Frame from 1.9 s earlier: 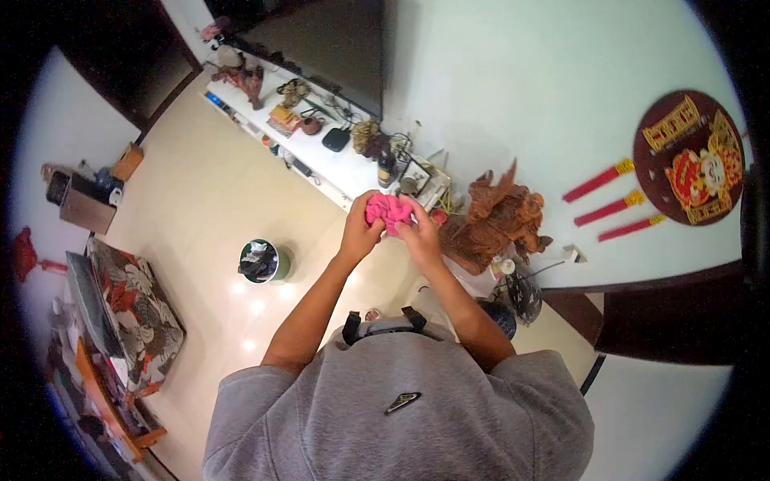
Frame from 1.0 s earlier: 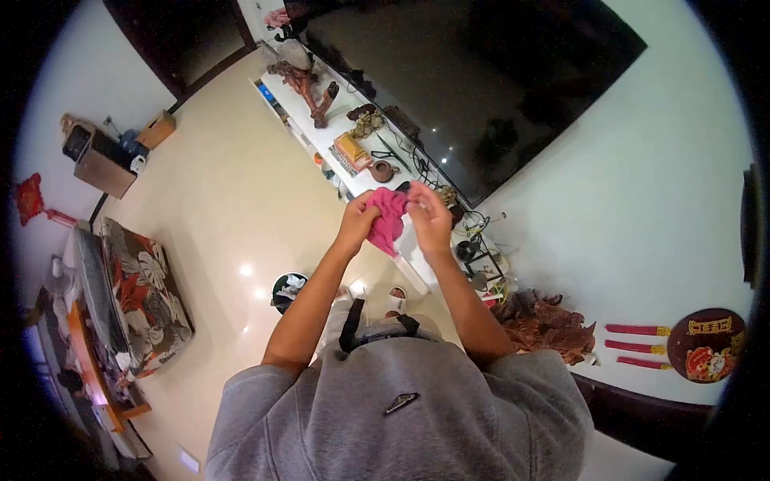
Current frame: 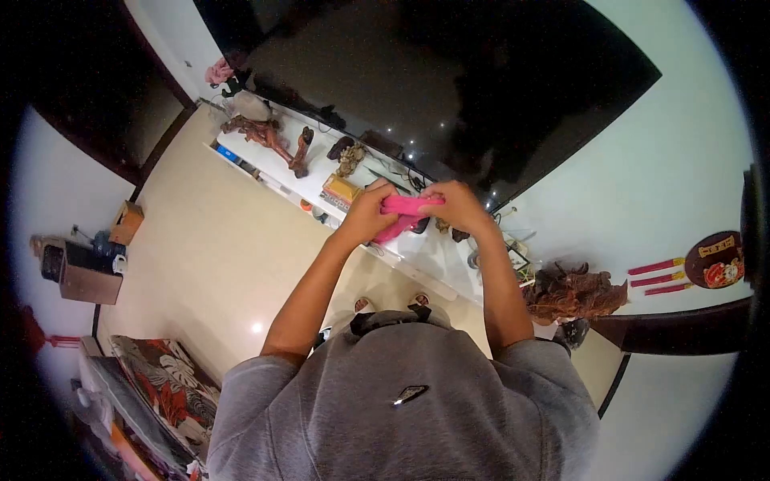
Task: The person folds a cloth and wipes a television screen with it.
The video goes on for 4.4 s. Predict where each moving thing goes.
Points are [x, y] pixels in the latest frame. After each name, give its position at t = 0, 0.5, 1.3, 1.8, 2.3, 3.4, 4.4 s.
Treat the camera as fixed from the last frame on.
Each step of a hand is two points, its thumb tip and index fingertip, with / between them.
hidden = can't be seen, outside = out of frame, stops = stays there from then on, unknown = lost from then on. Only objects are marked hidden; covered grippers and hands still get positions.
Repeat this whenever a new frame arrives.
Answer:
pink cloth: [403, 210] [417, 209] [419, 194] [402, 204] [411, 181] [423, 157] [416, 197]
left hand: [394, 213]/[394, 202] [409, 199]/[403, 188] [412, 180]/[412, 156] [374, 187]/[361, 166] [354, 179]/[349, 163] [362, 128]/[360, 116] [391, 178]/[392, 180]
right hand: [418, 210]/[418, 194] [434, 179]/[434, 166] [436, 193]/[421, 196] [440, 191]/[446, 170] [450, 175]/[449, 158] [481, 139]/[482, 131] [441, 176]/[419, 172]

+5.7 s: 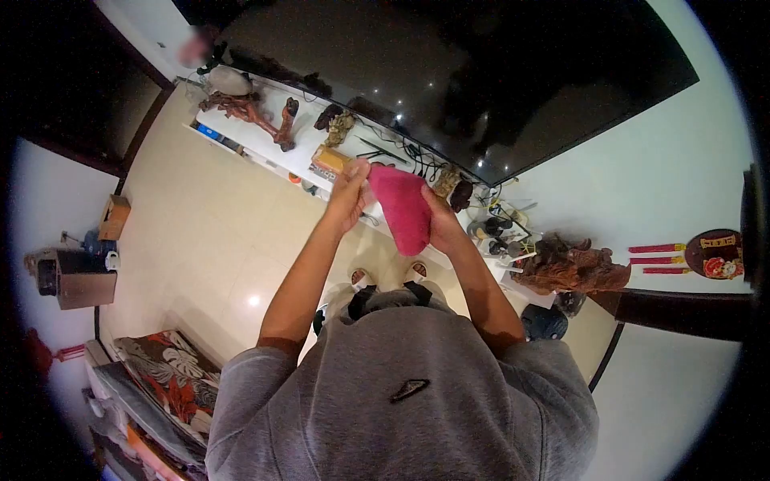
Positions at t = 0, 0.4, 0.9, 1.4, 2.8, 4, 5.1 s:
pink cloth: [402, 206] [389, 205] [388, 189] [395, 163] [620, 73] [642, 86] [637, 27]
left hand: [366, 166]/[370, 164] [368, 198]/[372, 188] [351, 173]/[361, 156] [384, 151]/[392, 136] outside outside outside
right hand: [422, 185]/[403, 184] [404, 198]/[398, 187] [418, 186]/[410, 172] [433, 132]/[393, 128] [590, 66]/[625, 61] [609, 79]/[643, 71] [617, 44]/[638, 13]

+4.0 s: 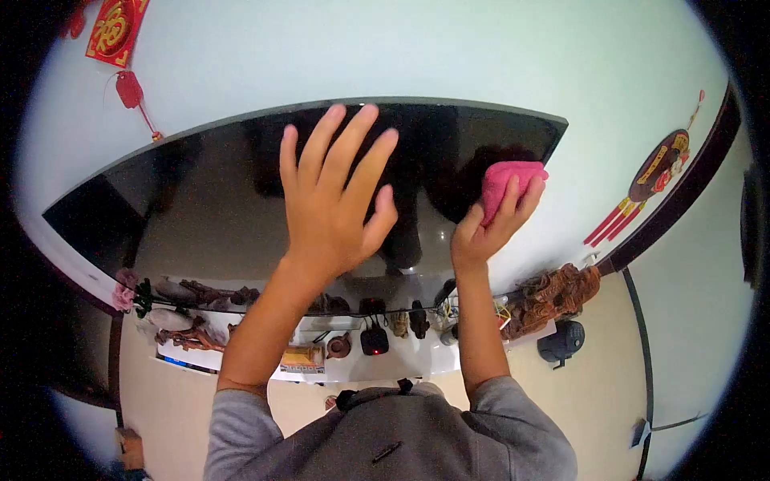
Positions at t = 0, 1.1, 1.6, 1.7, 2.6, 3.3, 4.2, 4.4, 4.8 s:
pink cloth: [508, 186] [473, 145] [514, 159] [490, 166] [491, 135] [477, 105] [323, 106] [445, 102] [355, 102]
left hand: [376, 188]/[387, 132] [377, 166]/[383, 97] [377, 161]/[382, 96] [378, 159]/[383, 96] [358, 143]/[384, 92] [329, 143]/[348, 92] [278, 152]/[261, 97] [274, 153]/[245, 96] [267, 156]/[237, 93]
right hand: [473, 203]/[501, 175] [462, 179]/[467, 135] [488, 178]/[509, 141] [459, 182]/[473, 145] [461, 151]/[489, 108] [478, 115]/[471, 90] [316, 130]/[300, 103] [445, 116]/[438, 87] [366, 125]/[350, 91]

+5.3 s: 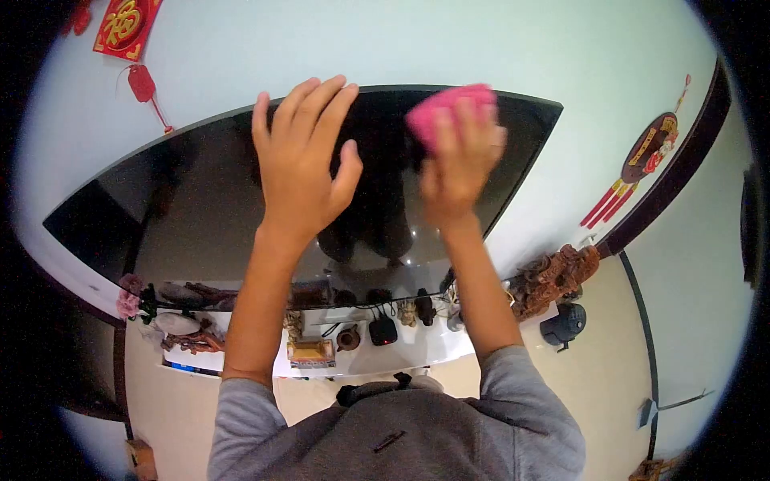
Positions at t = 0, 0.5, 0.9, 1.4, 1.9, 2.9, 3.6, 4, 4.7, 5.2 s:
pink cloth: [450, 117] [512, 142] [505, 145] [545, 123] [523, 157] [493, 185] [376, 145] [456, 175] [313, 126] [315, 250]
left hand: [342, 144]/[351, 88] [402, 130]/[425, 81] [401, 125]/[422, 82] [402, 124]/[424, 82] [404, 126]/[425, 82] [398, 125]/[424, 85] [277, 121]/[277, 79] [270, 114]/[272, 77] [214, 117]/[216, 72] [321, 239]/[307, 177]
right hand: [436, 152]/[438, 111] [499, 164]/[508, 134] [488, 170]/[502, 135] [529, 137]/[545, 105] [502, 181]/[511, 156] [473, 204]/[492, 177] [342, 164]/[340, 125] [455, 200]/[469, 171] [264, 153]/[260, 109] [325, 246]/[321, 217]

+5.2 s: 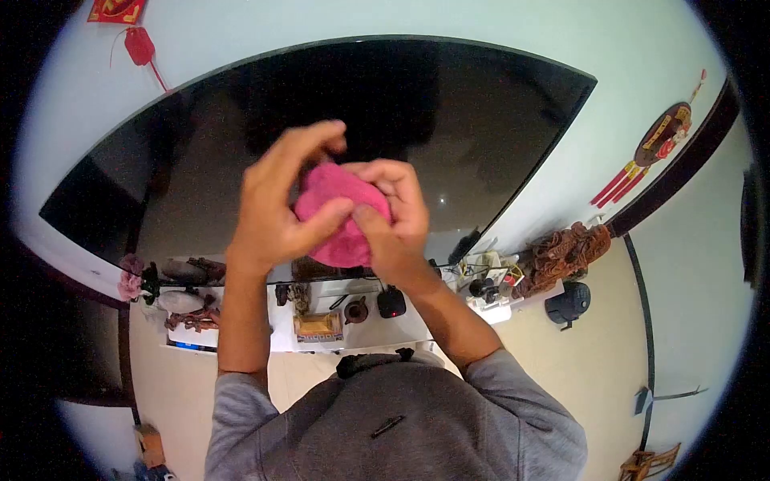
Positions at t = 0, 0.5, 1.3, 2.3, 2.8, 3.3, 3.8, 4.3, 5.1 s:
pink cloth: [343, 214] [354, 243] [502, 220] [474, 144] [487, 130] [480, 114] [506, 168] [507, 190] [499, 194]
left hand: [351, 201]/[335, 131] [356, 222]/[353, 218] [263, 168]/[263, 143] [252, 97]/[240, 56] [254, 100]/[240, 56] [254, 96]/[241, 54] [269, 88]/[262, 45] [286, 94]/[281, 45] [286, 96]/[280, 44]
right hand: [352, 211]/[349, 177] [339, 278]/[360, 229] [498, 219]/[515, 204] [467, 161]/[496, 129] [476, 144]/[505, 113] [473, 135]/[501, 96] [480, 183]/[508, 156] [489, 208]/[524, 183] [481, 210]/[518, 190]

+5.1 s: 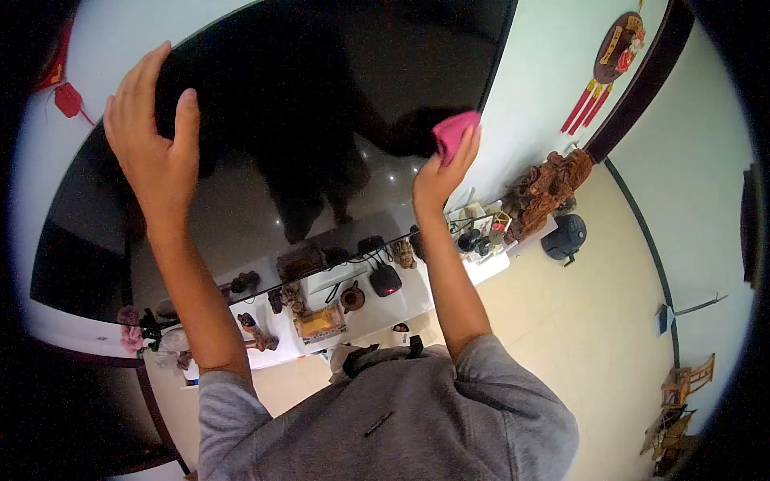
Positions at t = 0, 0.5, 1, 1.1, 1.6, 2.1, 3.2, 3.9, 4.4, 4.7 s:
pink cloth: [454, 133] [466, 129] [494, 103] [497, 101] [503, 86] outside [522, 24] [499, 64] [500, 69] [480, 133]
left hand: [187, 89]/[169, 43] [188, 88]/[170, 42] [233, 64]/[222, 8] [266, 58]/outside [431, 28]/outside [448, 9]/outside [477, 20]/outside [494, 14]/outside stops
right hand: [440, 155]/[473, 123] [456, 150]/[484, 118] [481, 113]/[498, 87] [488, 111]/[500, 84] [496, 92]/[499, 71] outside [514, 30]/[512, 2] [494, 79]/[503, 43] [497, 84]/[511, 47] [472, 142]/[479, 113]

